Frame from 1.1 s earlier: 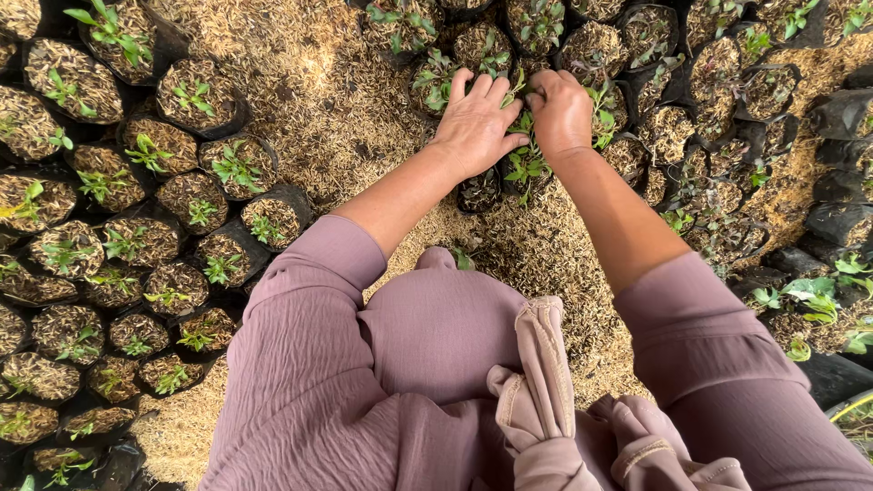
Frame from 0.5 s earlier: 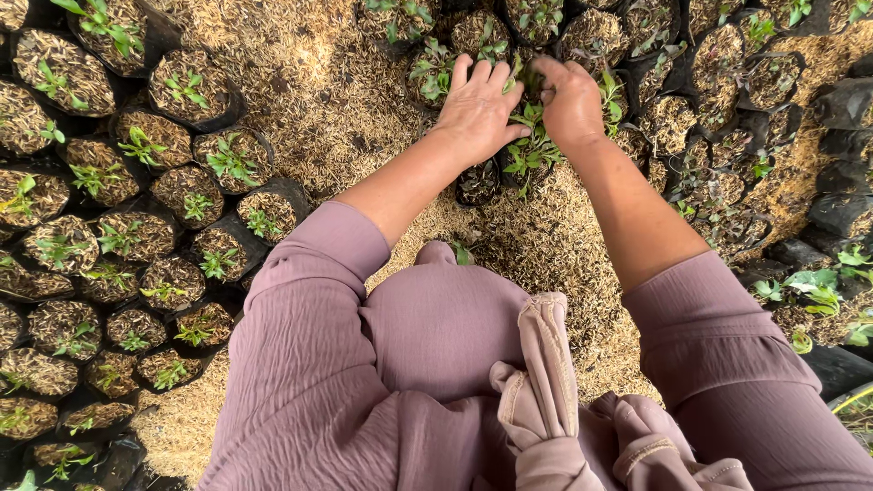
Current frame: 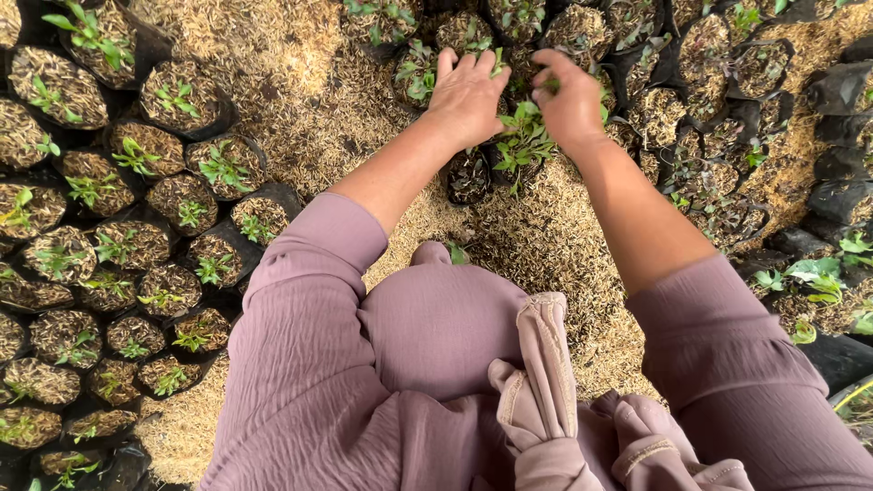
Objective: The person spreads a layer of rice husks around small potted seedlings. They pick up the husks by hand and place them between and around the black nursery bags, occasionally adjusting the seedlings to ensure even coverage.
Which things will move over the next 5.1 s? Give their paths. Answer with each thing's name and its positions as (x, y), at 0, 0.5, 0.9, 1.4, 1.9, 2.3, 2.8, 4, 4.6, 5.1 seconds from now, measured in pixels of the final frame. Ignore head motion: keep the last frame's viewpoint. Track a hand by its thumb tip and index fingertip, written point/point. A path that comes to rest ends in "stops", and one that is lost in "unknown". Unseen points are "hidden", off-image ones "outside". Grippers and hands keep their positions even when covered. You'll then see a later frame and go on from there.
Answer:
small green seedling cutting: (550, 85) (723, 164) (698, 183) (666, 197) (662, 179) (676, 121) (653, 122) stops
left hand: (504, 133)/(507, 65) (522, 136)/(545, 117) (600, 172)/(621, 138) (611, 158)/(593, 119) (608, 156)/(598, 110) (592, 152)/(609, 116) (589, 147)/(608, 102) (588, 150)/(619, 93) (538, 220)/(555, 193) (525, 225)/(539, 200)
right hand: (534, 86)/(524, 44) (721, 160)/(726, 148) (683, 181)/(689, 176) (645, 190)/(650, 186) (637, 174)/(640, 172) (652, 109)/(659, 103) (641, 120)/(655, 91) (627, 129)/(638, 127) (612, 271)/(625, 250) (598, 256)/(610, 231)

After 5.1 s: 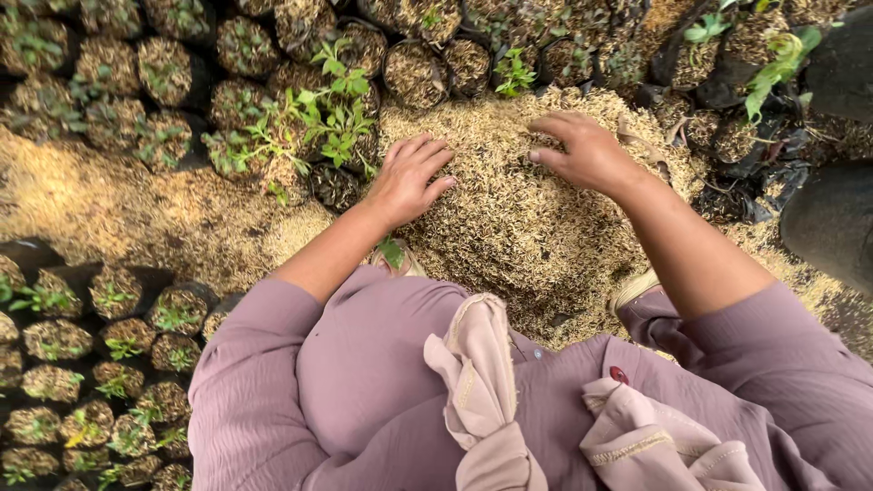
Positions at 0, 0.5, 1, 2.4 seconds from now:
left hand: (451, 180)/(449, 150) (467, 207)/(476, 162) (441, 158)/(442, 121) (423, 167)/(429, 133)
right hand: (528, 153)/(528, 123) (509, 127)/(496, 104) (469, 134)/(459, 109) (649, 132)/(633, 122)

